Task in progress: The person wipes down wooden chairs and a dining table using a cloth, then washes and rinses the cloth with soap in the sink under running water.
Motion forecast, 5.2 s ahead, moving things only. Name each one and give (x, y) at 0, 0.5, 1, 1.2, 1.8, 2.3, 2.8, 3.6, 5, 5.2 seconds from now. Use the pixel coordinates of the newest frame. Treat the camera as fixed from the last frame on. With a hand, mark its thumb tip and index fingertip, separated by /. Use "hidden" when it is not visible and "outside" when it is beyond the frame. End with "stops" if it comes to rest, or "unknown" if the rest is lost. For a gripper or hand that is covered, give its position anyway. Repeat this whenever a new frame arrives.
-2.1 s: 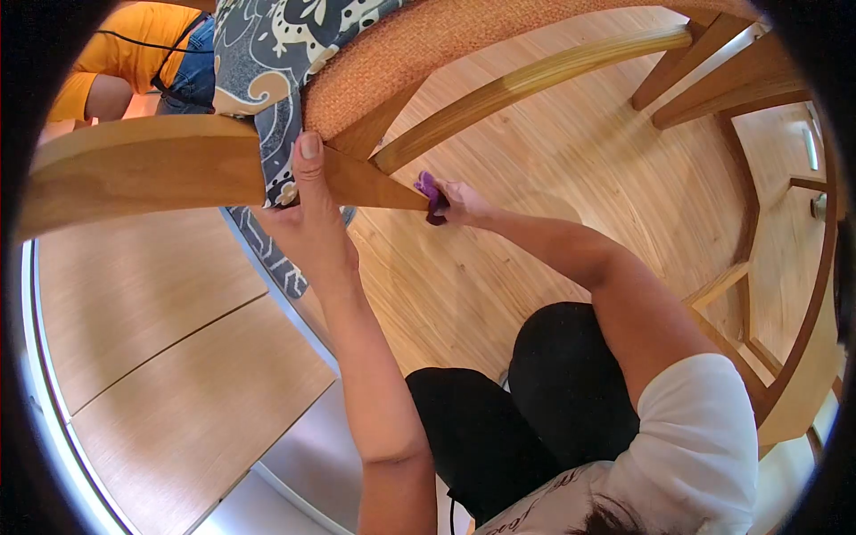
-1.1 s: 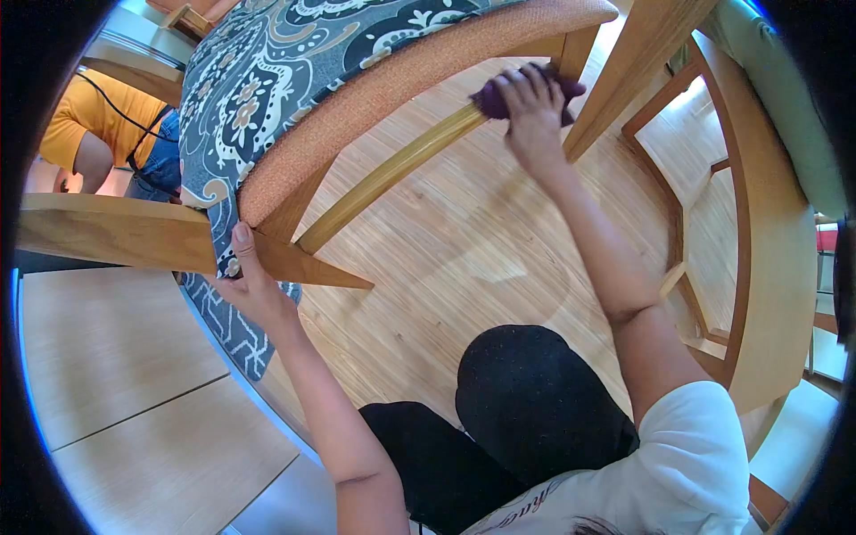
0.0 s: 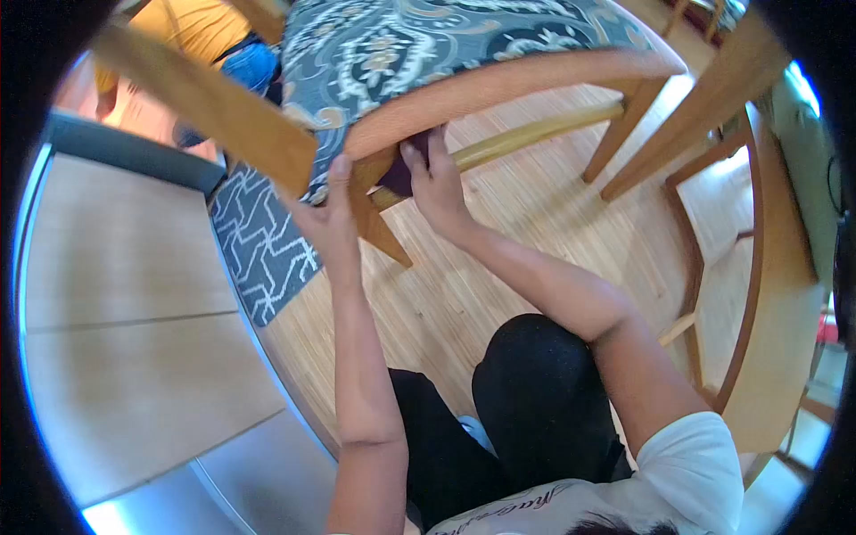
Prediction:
purple cloth: (405, 166) (426, 225) (191, 403) (269, 360) (226, 150) (192, 96) (315, 172) (324, 243) (338, 57) (373, 91)
wooden chair with patterned cushion: (415, 60) (312, 72) (89, 191) (89, 191) (119, 161) (186, 118) (262, 96) (343, 81) (402, 59) (409, 43)
left hand: (342, 154)/(288, 151) (356, 195)/(317, 203) (249, 363)/(275, 300) (231, 343)/(258, 313) (217, 152)/(220, 143) (187, 110)/(198, 97) (305, 172)/(319, 174) (313, 244)/(326, 238) (321, 64)/(335, 61) (373, 86)/(378, 86)
right hand: (406, 144)/(421, 109) (406, 193)/(407, 182) (195, 445)/(186, 362) unknown

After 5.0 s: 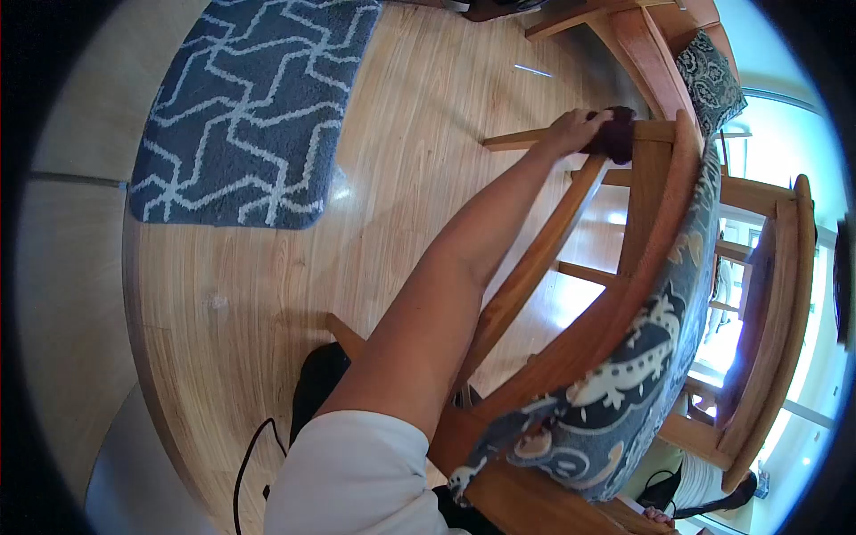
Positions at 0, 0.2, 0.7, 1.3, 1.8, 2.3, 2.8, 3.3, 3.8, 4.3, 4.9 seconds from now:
purple cloth: (614, 135) (534, 126) (622, 150) (457, 333) (387, 501) (566, 521) (563, 485) (579, 514) hidden hidden hidden
wooden chair with patterned cushion: (642, 348) (656, 357) (635, 350) (626, 360) (643, 484) outside outside (713, 504) (760, 505) hidden hidden
left hand: (603, 110)/(599, 115) (545, 131)/(540, 125) (610, 151)/(610, 147) (484, 362)/(482, 343) (386, 497)/(390, 495) (594, 520)/(625, 481) (623, 484)/(652, 448) (624, 494)/(660, 441) unknown
right hand: (674, 526)/(678, 503) (674, 518)/(677, 494) outside/(670, 510) (671, 529)/(663, 520) (665, 530)/(668, 522) outside/(653, 534) outside outside outside unknown

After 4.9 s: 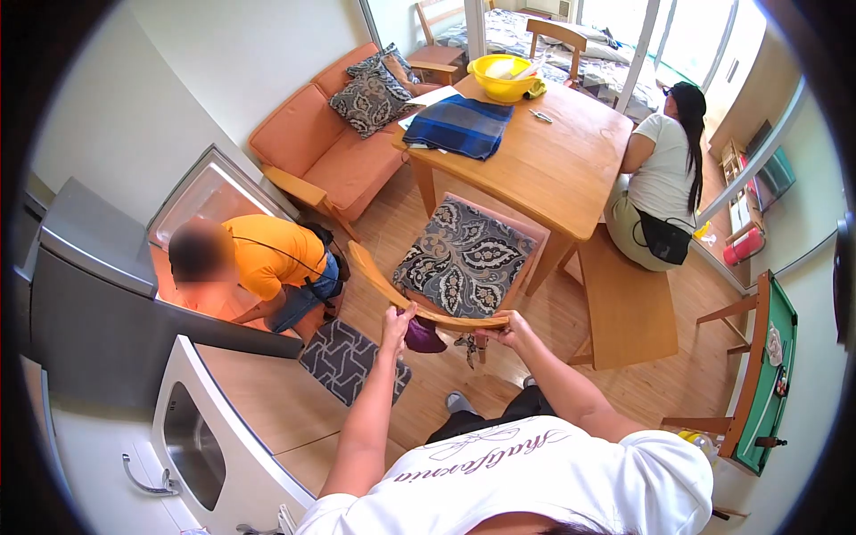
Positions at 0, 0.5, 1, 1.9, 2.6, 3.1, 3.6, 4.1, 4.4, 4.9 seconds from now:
purple cloth: (424, 336) (414, 332) (341, 404) (213, 515) (186, 458) (183, 453) (205, 469) (196, 456) (185, 447) (169, 453)
wooden chair with patterned cushion: (465, 259) (446, 259) (424, 298) hidden hidden hidden hidden hidden hidden hidden
left hand: (415, 300)/(410, 304) (406, 296)/(403, 306) (317, 392)/(305, 387) (208, 526)/(207, 521) (180, 460)/(183, 464) (177, 456)/(180, 465) (210, 463)/(212, 464) (197, 472)/(201, 469) (183, 456)/(186, 460) (160, 465)/(159, 468)
right hand: (496, 309)/(489, 316) (490, 299)/(478, 306) (346, 381)/(350, 388) (172, 493)/(169, 494) (164, 480)/(161, 488) (161, 472)/(161, 473) (185, 475)/(187, 474) (185, 464)/(188, 461) (176, 455)/(177, 454) (158, 480)/(160, 481)

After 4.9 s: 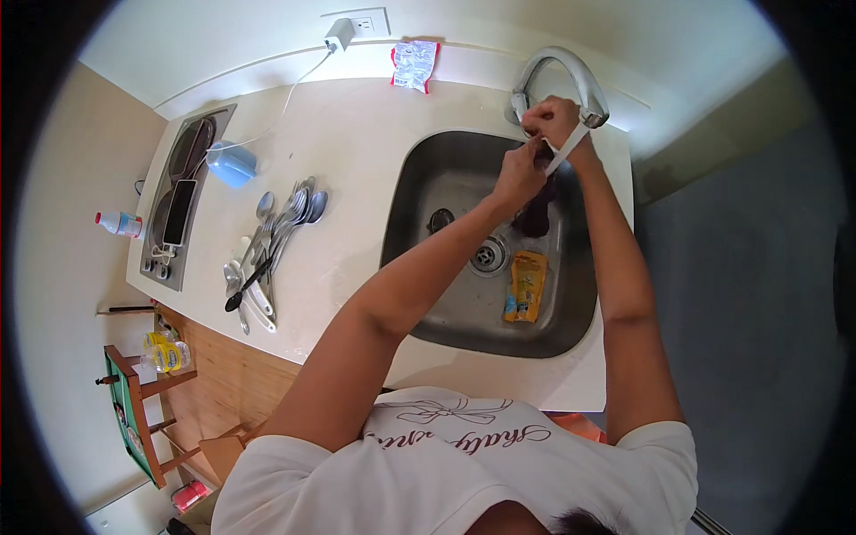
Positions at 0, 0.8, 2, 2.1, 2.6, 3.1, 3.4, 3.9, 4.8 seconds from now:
purple cloth: (535, 205) (454, 263) (446, 264) (447, 273) (446, 276) (446, 266) (442, 260) (447, 264) (453, 255)
red and white detergent sachet: (415, 64) (414, 66) (467, 235) (463, 237) (460, 242) (431, 244) (439, 234) (448, 223) (466, 76)
left hand: (544, 157)/(546, 143) (436, 222)/(454, 229) (389, 219)/(449, 218) (389, 219)/(451, 218) (445, 238)/(457, 229) (402, 220)/(449, 216) (379, 221)/(442, 208) (397, 219)/(448, 213) (451, 227)/(463, 225)
right hand: (529, 115)/(528, 112) (410, 79)/(423, 75) (484, 245)/(493, 237) (480, 239)/(492, 230) (468, 244)/(484, 231) (461, 228)/(455, 218) (467, 224)/(458, 216) (469, 214)/(466, 204) (486, 64)/(489, 64)

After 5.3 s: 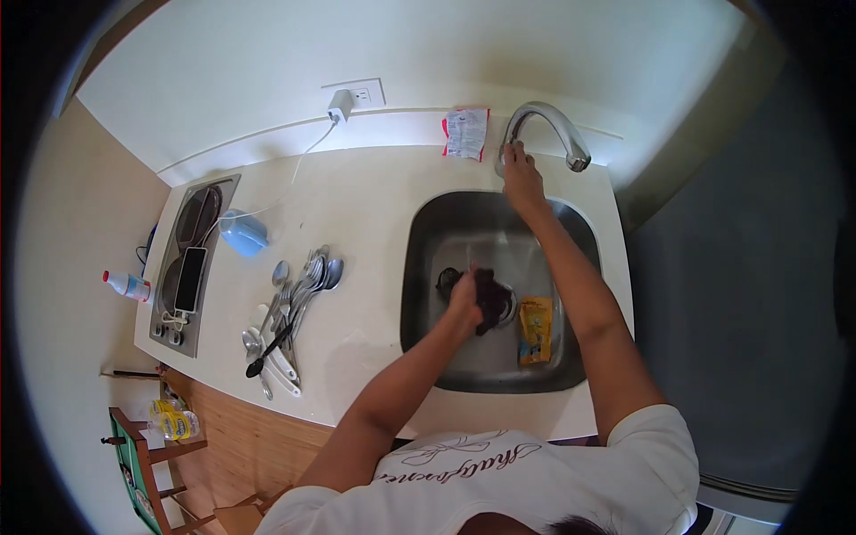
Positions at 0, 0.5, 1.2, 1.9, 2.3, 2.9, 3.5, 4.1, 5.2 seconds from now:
purple cloth: (490, 300) (535, 252) (526, 239) (495, 293) (501, 263) (501, 281) (511, 261) (510, 300) (507, 281)
left hand: (477, 256)/(492, 269) (546, 227)/(544, 227) (524, 208)/(534, 210) (488, 248)/(499, 258) (496, 229)/(501, 238) (493, 245)/(501, 251) (507, 232)/(517, 230) (509, 264)/(509, 262) (505, 245)/(511, 249)
right hand: (509, 169)/(512, 143) (515, 179)/(511, 146) (537, 212)/(539, 202) (498, 238)/(497, 249) (511, 265)/(513, 250) (509, 232)/(509, 243) (540, 242)/(534, 232) (505, 237)/(505, 241) (507, 235)/(510, 241)

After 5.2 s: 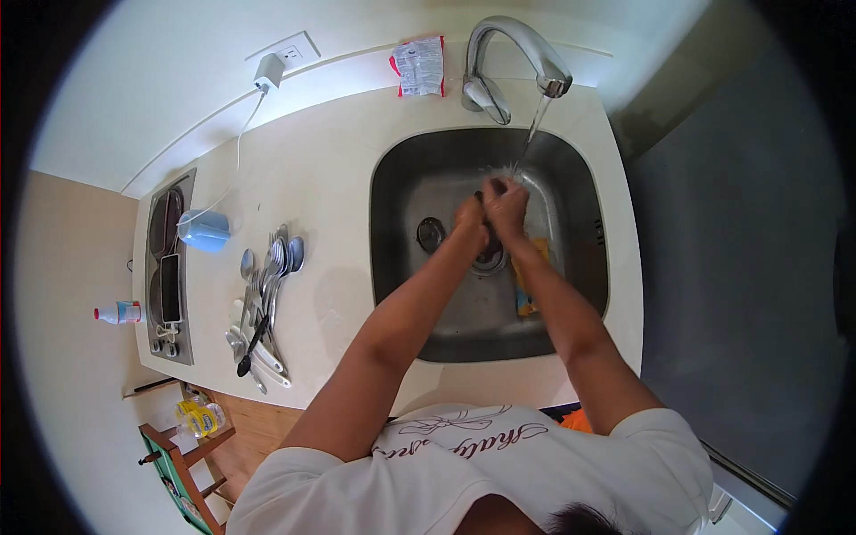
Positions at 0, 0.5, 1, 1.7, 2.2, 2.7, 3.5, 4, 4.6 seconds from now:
purple cloth: (490, 230) (476, 200) (498, 208) (478, 205) (495, 218) (482, 195) (490, 208) (482, 208) (488, 238)
left hand: (481, 189)/(490, 192) (483, 190)/(496, 185) (477, 175)/(490, 179) (481, 179)/(495, 189) (493, 182)/(496, 186) (463, 158)/(481, 167) (476, 181)/(475, 183) (462, 179)/(466, 170) (483, 188)/(490, 195)
right hand: (481, 178)/(487, 184) (503, 152)/(490, 181) (523, 156)/(523, 169) (457, 190)/(464, 189) (501, 189)/(501, 182) (506, 171)/(501, 160) (516, 168)/(518, 171) (507, 200)/(504, 185) (483, 173)/(488, 176)

